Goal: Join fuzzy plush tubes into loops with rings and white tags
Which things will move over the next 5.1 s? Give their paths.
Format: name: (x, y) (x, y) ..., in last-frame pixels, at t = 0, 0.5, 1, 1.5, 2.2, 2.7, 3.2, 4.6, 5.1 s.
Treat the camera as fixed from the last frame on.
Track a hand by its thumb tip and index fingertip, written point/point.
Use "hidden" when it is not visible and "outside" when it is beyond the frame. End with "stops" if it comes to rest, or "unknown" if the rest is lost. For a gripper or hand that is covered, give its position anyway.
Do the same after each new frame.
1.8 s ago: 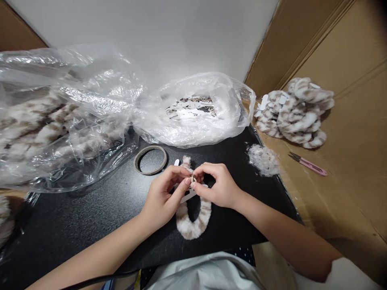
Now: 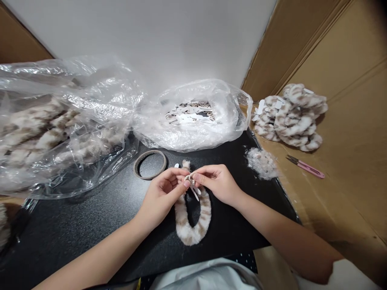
left hand: (193, 181)/(190, 176) (192, 180)/(193, 179) (194, 185)/(193, 186) (194, 187)/(192, 182) (193, 184)/(188, 182) (193, 184)/(190, 182) (188, 178)/(188, 178) (192, 179)/(192, 171) (189, 179)/(188, 186)
right hand: (191, 177)/(188, 180) (193, 176)/(184, 174) (193, 179)/(190, 181) (195, 179)/(192, 184) (193, 184)/(186, 179) (193, 183)/(185, 178) (194, 177)/(192, 173) (195, 179)/(198, 185) (195, 182)/(201, 181)

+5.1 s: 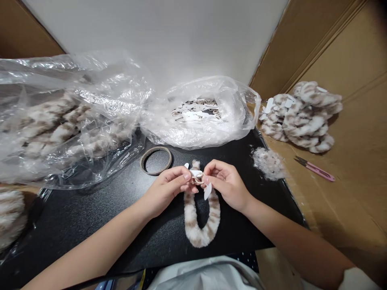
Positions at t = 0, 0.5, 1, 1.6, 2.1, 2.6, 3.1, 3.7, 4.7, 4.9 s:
left hand: (195, 176)/(193, 183) (198, 179)/(197, 180) (197, 181)/(196, 179) (194, 176)/(194, 176) (194, 172)/(198, 174) (194, 179)/(191, 167) (191, 179)/(196, 169) (194, 183)/(204, 172) (199, 187)/(206, 175) (198, 186)/(204, 176)
right hand: (201, 179)/(206, 179) (204, 180)/(207, 182) (200, 178)/(207, 184) (199, 177)/(200, 176) (200, 175)/(201, 174) (204, 172)/(204, 172) (199, 175)/(200, 176) (197, 179)/(196, 181) (199, 177)/(204, 177) (199, 179)/(203, 178)

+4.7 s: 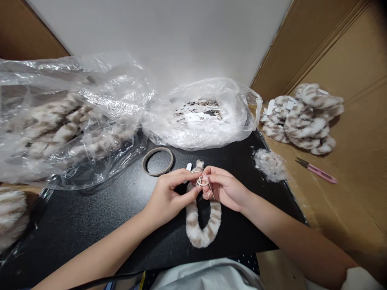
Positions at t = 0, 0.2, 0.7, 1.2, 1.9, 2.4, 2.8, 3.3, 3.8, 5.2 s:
left hand: (201, 188)/(208, 176) (200, 187)/(206, 177) (202, 189)/(208, 176) (202, 189)/(206, 179) (203, 190)/(205, 178) (201, 188)/(205, 177) (200, 187)/(203, 179) (198, 187)/(207, 177) (198, 188)/(203, 180) (198, 189)/(201, 183)

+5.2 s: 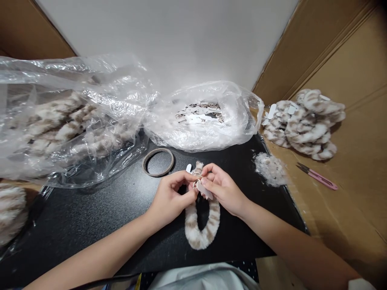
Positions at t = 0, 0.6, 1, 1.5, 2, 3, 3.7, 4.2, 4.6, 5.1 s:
beige rings with white tags: (200, 186) (196, 183) stops
white and brown plush loop: (202, 214) (206, 199) (206, 199) (206, 199) (206, 199) (206, 208) (205, 213) (204, 214) (204, 214) (202, 217)
left hand: (198, 191)/(201, 186) (196, 187)/(199, 182) (198, 186)/(200, 183) (198, 186)/(199, 180) (195, 185)/(199, 179) stops
right hand: (200, 179)/(203, 178) (199, 193)/(198, 179) (199, 188)/(199, 188) (199, 185)/(199, 190) (200, 185)/(200, 189) (196, 190)/(198, 176) (196, 187)/(198, 179) (194, 187)/(195, 180) (194, 185)/(194, 180) (193, 189)/(196, 172)

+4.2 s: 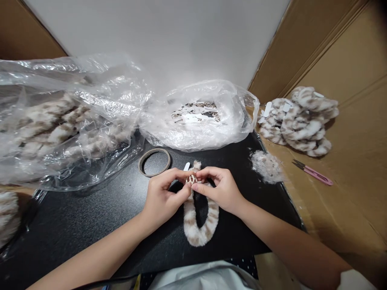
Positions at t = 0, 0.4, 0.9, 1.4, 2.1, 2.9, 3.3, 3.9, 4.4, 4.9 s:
beige rings with white tags: (192, 180) (192, 179) (192, 180) (191, 180) (193, 178) (194, 177) (193, 180) (188, 177) (183, 167) (193, 173)
left hand: (189, 183)/(196, 177) (189, 183)/(194, 176) (191, 183)/(196, 177) (191, 184)/(195, 177) (191, 182)/(194, 175) (192, 174)/(190, 177) (189, 172)/(189, 183) (185, 176)/(188, 182) (174, 159)/(188, 160) (189, 176)/(205, 171)
right hand: (190, 187)/(192, 179) (191, 185)/(191, 180) (189, 188)/(193, 171) (189, 189)/(195, 171) (192, 185)/(203, 173) (196, 181)/(205, 169) (193, 186)/(200, 176) (200, 179)/(202, 167) (207, 166)/(204, 163) (199, 176)/(197, 169)

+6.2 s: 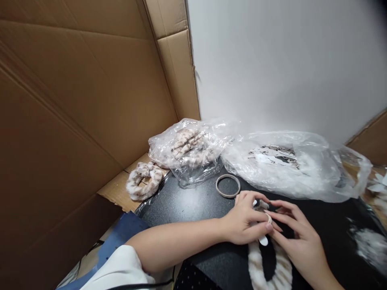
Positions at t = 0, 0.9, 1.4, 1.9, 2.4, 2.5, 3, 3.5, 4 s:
beige rings with white tags: (267, 222) (268, 217) (269, 222) (267, 229) (269, 229) (269, 229) (280, 229) (271, 218) (270, 213)
left hand: (276, 229)/(280, 230) (270, 227)/(289, 229) (278, 245)/(291, 236) (273, 253)/(290, 240) (279, 258)/(291, 242) (279, 258)/(292, 242) (273, 239)/(284, 232) (273, 222)/(274, 224) (268, 214)/(269, 216)
right hand: (268, 222)/(265, 214) (261, 221)/(262, 212) (263, 228)/(264, 217) (261, 235)/(261, 222) (263, 237)/(263, 224) (263, 236)/(264, 225) (274, 232)/(276, 221) (269, 224)/(268, 212) (271, 222)/(272, 209)

